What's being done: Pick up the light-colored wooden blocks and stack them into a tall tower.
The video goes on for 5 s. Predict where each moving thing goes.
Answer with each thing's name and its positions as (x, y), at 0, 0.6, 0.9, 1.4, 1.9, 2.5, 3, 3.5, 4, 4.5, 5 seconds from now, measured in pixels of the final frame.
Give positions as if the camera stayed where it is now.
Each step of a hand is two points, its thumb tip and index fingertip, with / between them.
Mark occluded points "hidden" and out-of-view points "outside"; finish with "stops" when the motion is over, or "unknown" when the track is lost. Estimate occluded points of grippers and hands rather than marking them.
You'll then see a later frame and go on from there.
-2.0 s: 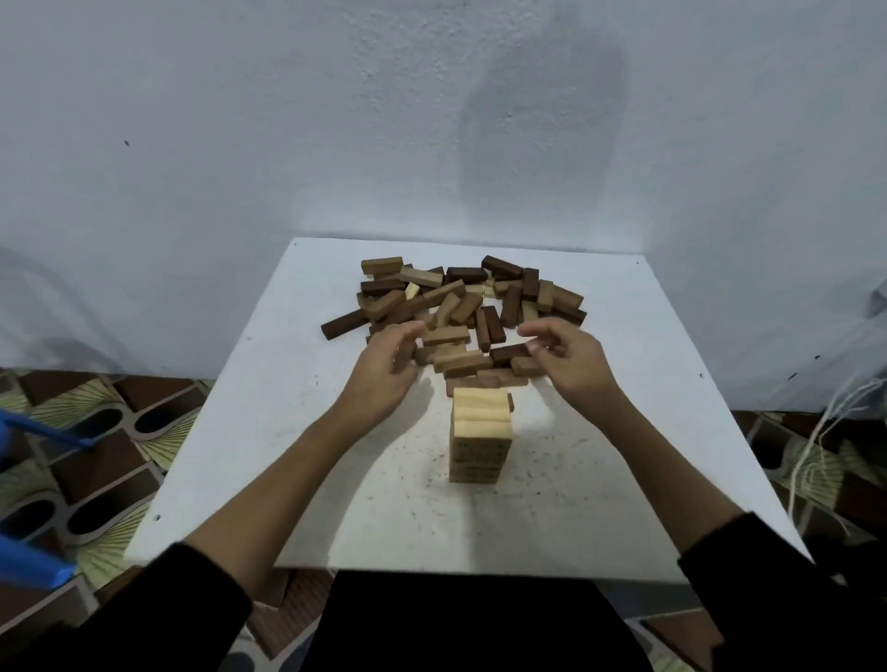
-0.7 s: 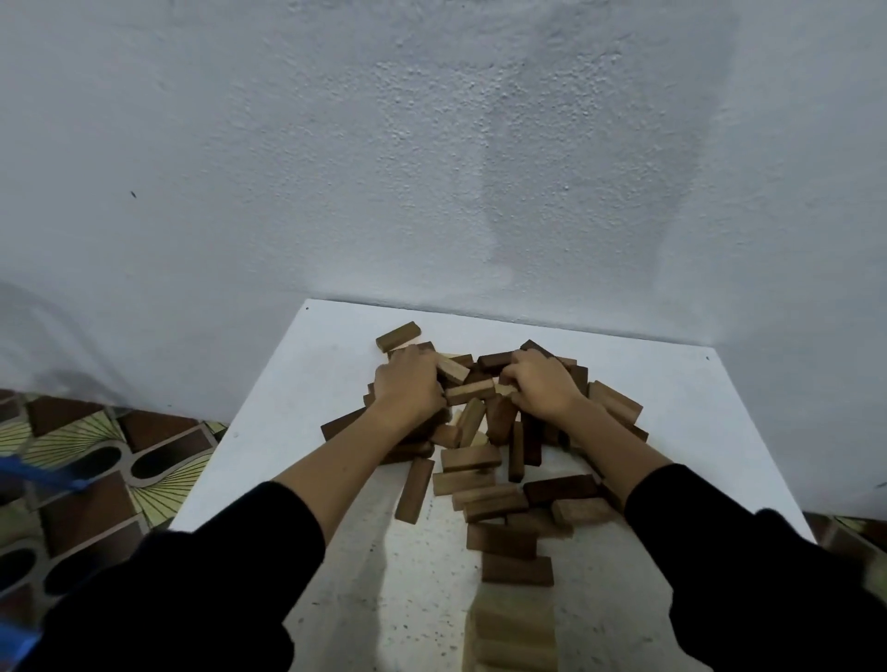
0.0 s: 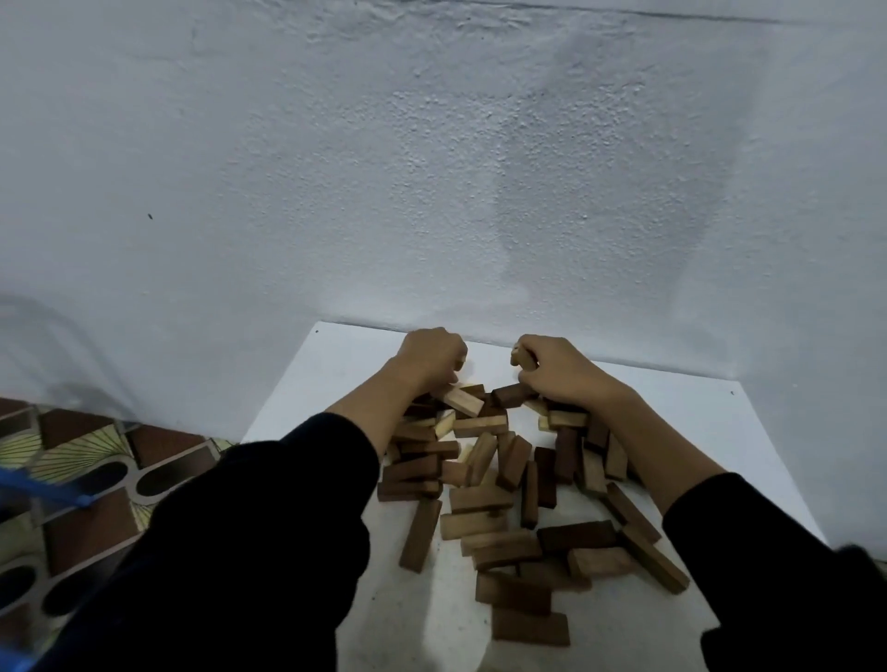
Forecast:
light wooden block: hidden (474, 339) (460, 328) (374, 479) (280, 643) (292, 641) (295, 641) (292, 652) (294, 651) (292, 653) (306, 652)
light wooden block: hidden (490, 348) (491, 324) (308, 611) (312, 641) (312, 642) (313, 642) (310, 653) (312, 653) (310, 655) (335, 658)
light wooden block: (521, 356) (529, 343) (521, 315) (425, 472) (322, 639) (323, 650) (324, 659) (322, 670) (323, 668) (322, 669) outside
left hand: (454, 373)/(457, 362) (486, 361)/(473, 352) (499, 351)/(475, 351) (318, 561)/(330, 597) (301, 606)/(292, 603) outside/(315, 576) outside/(313, 580) outside/(312, 587) outside/(311, 585) outside/(310, 577) outside/(323, 545)
right hand: (525, 371)/(518, 367) (504, 355)/(522, 362) (485, 327)/(500, 339) (322, 592)/(320, 616) (317, 615)/(328, 634) (345, 592)/(363, 609) (317, 670)/(328, 589) outside/(321, 589) outside/(319, 593) outside/(316, 586) outside/(332, 544)

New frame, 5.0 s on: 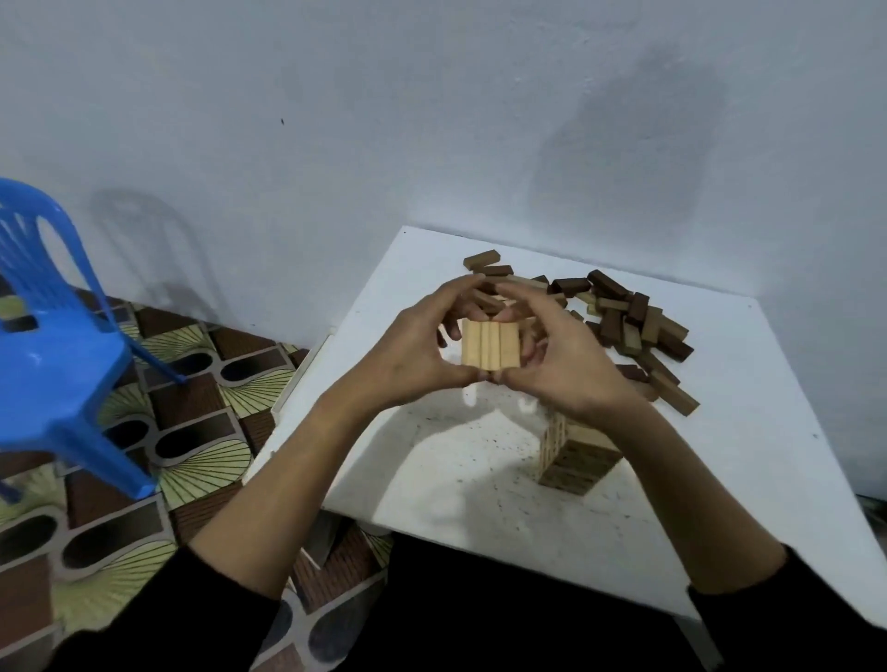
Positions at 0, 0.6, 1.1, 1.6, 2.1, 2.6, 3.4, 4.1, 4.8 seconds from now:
light wooden block: (471, 344) (580, 407) (582, 414) stops
light wooden block: (491, 345) (599, 412) (601, 417) stops
light wooden block: (510, 345) (619, 416) (621, 421) stops
left hand: (488, 376)/(489, 278) (594, 442)/(600, 341) (596, 452)/(600, 346) (593, 451)/(599, 348) (591, 449)/(597, 348) (602, 460)/(577, 346) (626, 479)/(570, 360) (598, 482)/(566, 373) (583, 478)/(554, 365)
right hand: (495, 372)/(491, 283) (597, 438)/(609, 354) (597, 450)/(614, 360) (597, 448)/(613, 359) (595, 449)/(611, 360) (596, 451)/(634, 357) (578, 459)/(624, 381) (575, 462)/(625, 384) (646, 425)/(638, 380)

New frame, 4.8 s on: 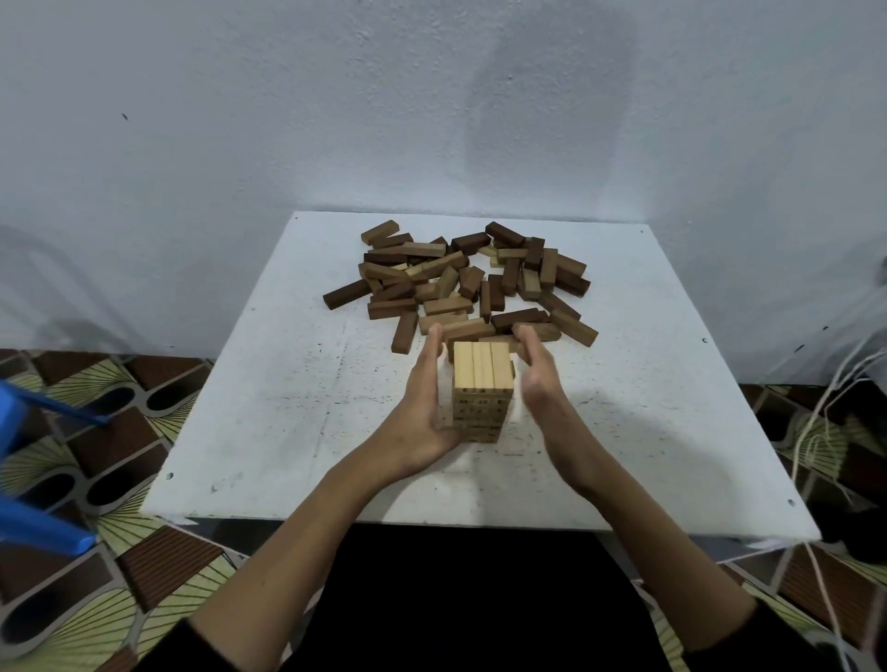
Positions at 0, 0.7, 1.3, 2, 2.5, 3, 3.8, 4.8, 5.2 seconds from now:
light wooden block: hidden hidden (418, 272) (418, 267) (409, 240) (397, 205) (331, 367) (320, 391) (324, 368)
light wooden block: hidden hidden hidden hidden hidden (430, 182) (335, 334) (342, 385) (337, 374)
light wooden block: hidden (444, 277) (444, 282) (459, 293) (462, 239) hidden hidden (360, 381) (348, 379)
left hand: (477, 426)/(437, 323) (388, 264)/(398, 265) (395, 256)/(395, 261) (411, 260)/(424, 252) (421, 260)/(433, 258) (389, 213)/(385, 210) (312, 358)/(319, 361) (330, 376)/(315, 368) (349, 389)/(326, 349)
right hand: (513, 363)/(519, 321) (459, 273)/(445, 279) (443, 304)/(458, 285) (467, 292)/(456, 290) (471, 246)/(450, 242) (417, 206)/(425, 201) (323, 345)/(322, 358) (370, 377)/(367, 371) (373, 381)/(362, 383)

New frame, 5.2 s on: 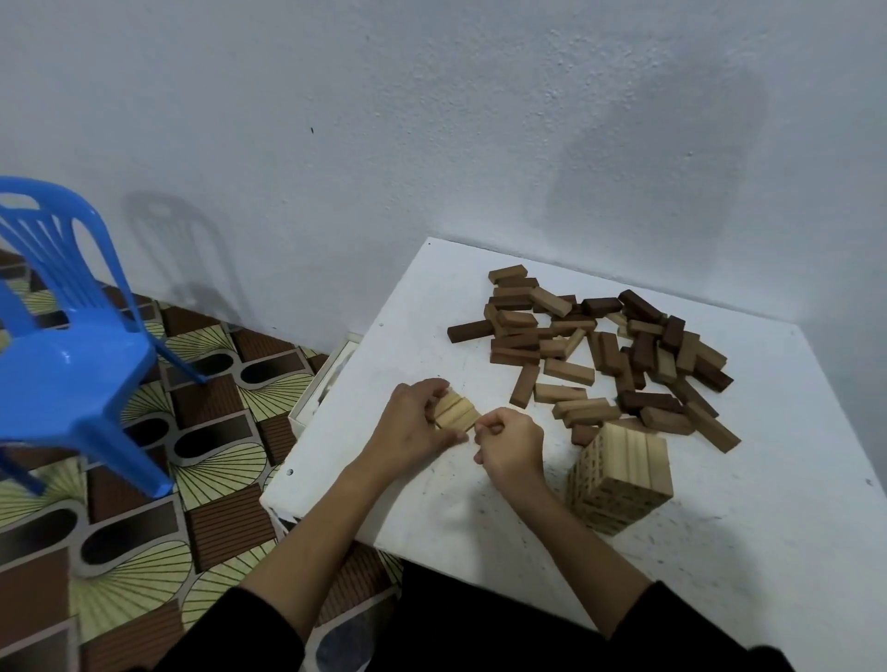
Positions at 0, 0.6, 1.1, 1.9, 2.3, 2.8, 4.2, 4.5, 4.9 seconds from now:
light wooden block: (445, 403) (454, 402) (451, 398) (452, 398) (452, 398) (452, 399) (602, 358) (648, 411) (646, 425)
light wooden block: (455, 412) (460, 415) (454, 410) (452, 410) (452, 410) (452, 411) (602, 377) (646, 429) (644, 443)
light wooden block: (464, 420) (460, 429) (455, 422) (452, 423) (452, 422) (452, 423) (603, 397) (647, 447) (644, 461)
left hand: (466, 431)/(449, 384) (457, 437)/(446, 367) (452, 427)/(436, 361) (452, 429)/(437, 361) (452, 429)/(435, 360) (453, 428)/(435, 360) (608, 417)/(586, 290) (644, 463)/(647, 340) (638, 471)/(644, 354)
right hand: (487, 428)/(476, 427) (484, 427)/(488, 408) (460, 421)/(482, 415) (461, 431)/(482, 410) (466, 432)/(481, 410) (468, 432)/(480, 411) (610, 412)/(618, 321) (652, 466)/(660, 379) (647, 475)/(657, 389)

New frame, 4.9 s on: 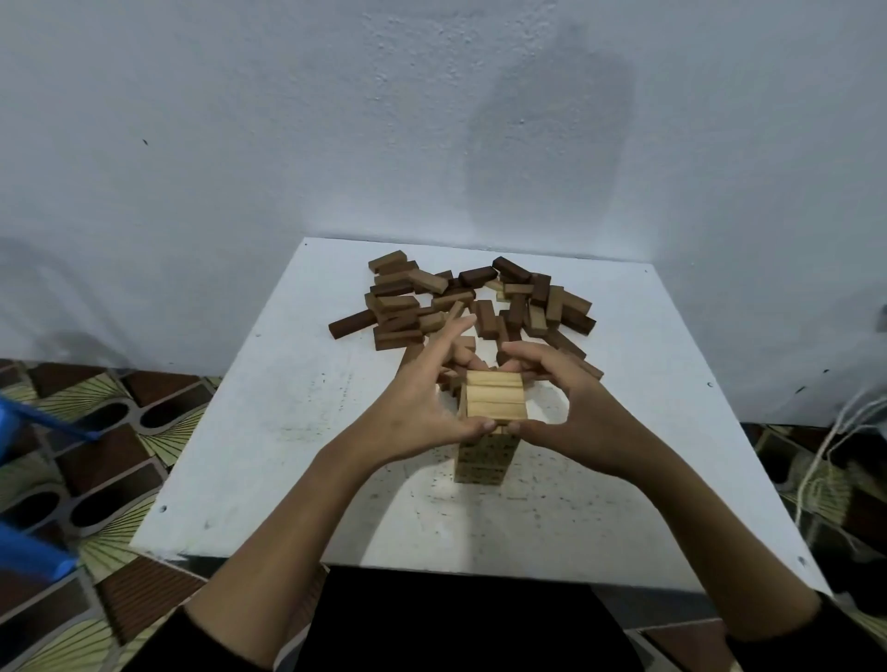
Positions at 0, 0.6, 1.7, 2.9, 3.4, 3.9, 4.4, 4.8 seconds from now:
left hand: (492, 421)/(479, 313) (492, 435)/(478, 326) (496, 434)/(464, 350) (489, 428)/(455, 360) (491, 442)/(460, 342) (491, 438)/(462, 337) (501, 436)/(471, 346) (495, 446)/(459, 360)
right hand: (501, 424)/(500, 343) (491, 437)/(494, 350) (480, 437)/(511, 356) (499, 429)/(517, 363) (483, 441)/(512, 349) (489, 432)/(509, 348) (479, 438)/(504, 352) (482, 450)/(507, 365)

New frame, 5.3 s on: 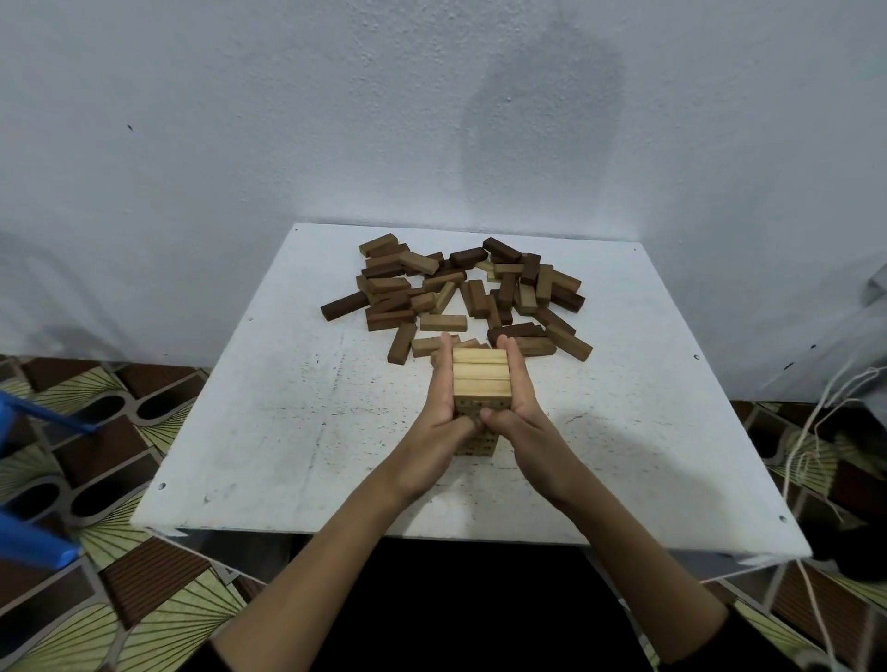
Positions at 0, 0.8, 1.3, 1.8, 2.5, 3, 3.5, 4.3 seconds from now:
light wooden block: (424, 301) (424, 301) (424, 301) (424, 301) hidden hidden (438, 301) (438, 267)
left hand: (484, 410)/(452, 327) (497, 416)/(451, 331) (476, 412)/(452, 310) (475, 413)/(452, 311) (422, 306)/(429, 301) (427, 297)/(423, 294) (440, 297)/(424, 290) (444, 271)/(437, 269)
right hand: (482, 413)/(499, 333) (481, 416)/(501, 333) (476, 412)/(499, 316) (479, 411)/(494, 317) (521, 300)/(510, 289) (471, 290)/(437, 299) (498, 268)/(491, 260) (490, 275)/(496, 264)

